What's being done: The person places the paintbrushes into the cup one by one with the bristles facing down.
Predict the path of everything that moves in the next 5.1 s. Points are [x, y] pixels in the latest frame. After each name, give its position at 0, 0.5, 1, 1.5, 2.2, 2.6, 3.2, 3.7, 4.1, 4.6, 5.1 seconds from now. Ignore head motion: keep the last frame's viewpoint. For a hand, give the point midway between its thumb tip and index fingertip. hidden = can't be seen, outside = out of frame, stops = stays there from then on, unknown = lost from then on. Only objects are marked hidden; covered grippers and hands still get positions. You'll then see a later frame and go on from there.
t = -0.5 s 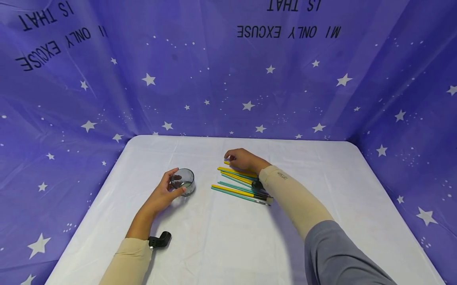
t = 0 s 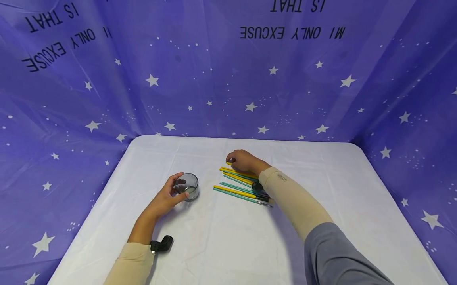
thick yellow paintbrush: [252, 172] [253, 169] [251, 161] [242, 163] [225, 163] [216, 161] [206, 155] [202, 151] [193, 165] [189, 167] [189, 167]
right hand: [229, 164] [230, 159] [228, 147] [220, 146] [214, 141] [213, 134] [211, 127] [210, 125] [198, 139] [192, 145] [200, 152]

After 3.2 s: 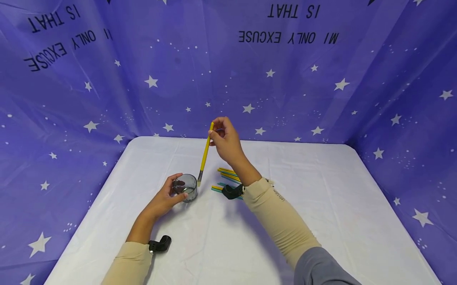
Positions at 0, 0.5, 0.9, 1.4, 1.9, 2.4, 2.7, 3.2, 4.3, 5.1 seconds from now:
thick yellow paintbrush: [205, 155] [201, 151] [191, 165] [188, 167] stops
thin yellow paintbrush: [246, 175] [246, 175] [246, 175] [246, 175] [246, 175] [246, 175] [246, 175] [246, 175] [247, 176] [242, 166]
right hand: [210, 127] [208, 126] [197, 139] [191, 145] [199, 152] [216, 160] [219, 164] [222, 168] [223, 168] [224, 148]

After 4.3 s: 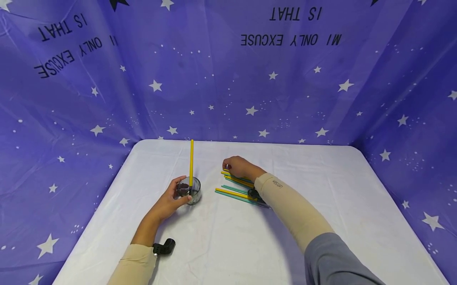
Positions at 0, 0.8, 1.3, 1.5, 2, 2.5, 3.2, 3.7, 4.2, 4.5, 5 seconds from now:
thin yellow paintbrush: [250, 178] [245, 168] [238, 168] [235, 168] [222, 164] [214, 159] [202, 161] [197, 172] stops
right hand: [226, 170] [227, 150] [224, 146] [224, 144] [220, 137] [217, 133] [208, 137] [199, 150] [195, 152] [197, 158] [210, 167]

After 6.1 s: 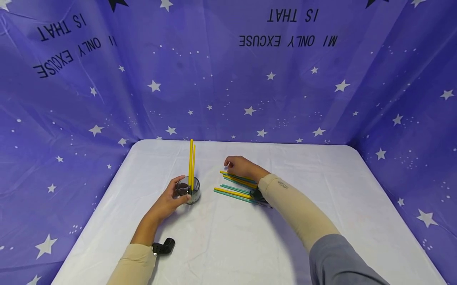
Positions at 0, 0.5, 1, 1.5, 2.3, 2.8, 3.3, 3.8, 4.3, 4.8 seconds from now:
thick yellow paintbrush: [248, 179] [248, 179] [248, 179] [247, 179] [243, 166] [236, 167] [227, 165] [218, 163] [213, 159] [206, 157]
right hand: [226, 169] [225, 171] [225, 173] [223, 170] [223, 149] [222, 144] [219, 140] [218, 135] [219, 130] [214, 130]

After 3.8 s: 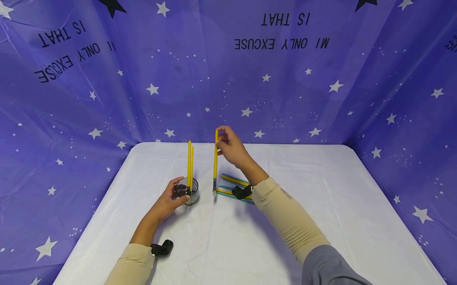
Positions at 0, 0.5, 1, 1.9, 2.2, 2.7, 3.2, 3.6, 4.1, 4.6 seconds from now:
thick yellow paintbrush: [216, 163] [210, 159] [203, 158] [195, 170] stops
right hand: [215, 136] [216, 131] [211, 131] [196, 147] [195, 149] [207, 162] [223, 167] [224, 171] [225, 176] [227, 177]

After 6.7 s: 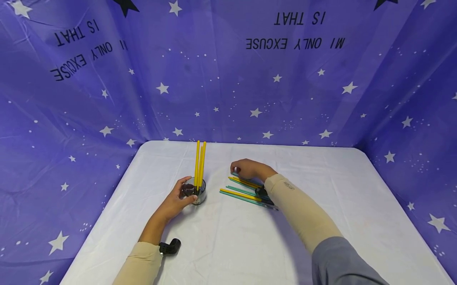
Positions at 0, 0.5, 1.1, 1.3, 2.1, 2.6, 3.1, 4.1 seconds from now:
teal paintbrush: [256, 185] [255, 179] [249, 177] [244, 179] [223, 174] [215, 160] [207, 168] [204, 173]
right hand: [236, 174] [236, 167] [230, 158] [228, 157] [222, 144] [224, 133] [213, 143] [211, 158]

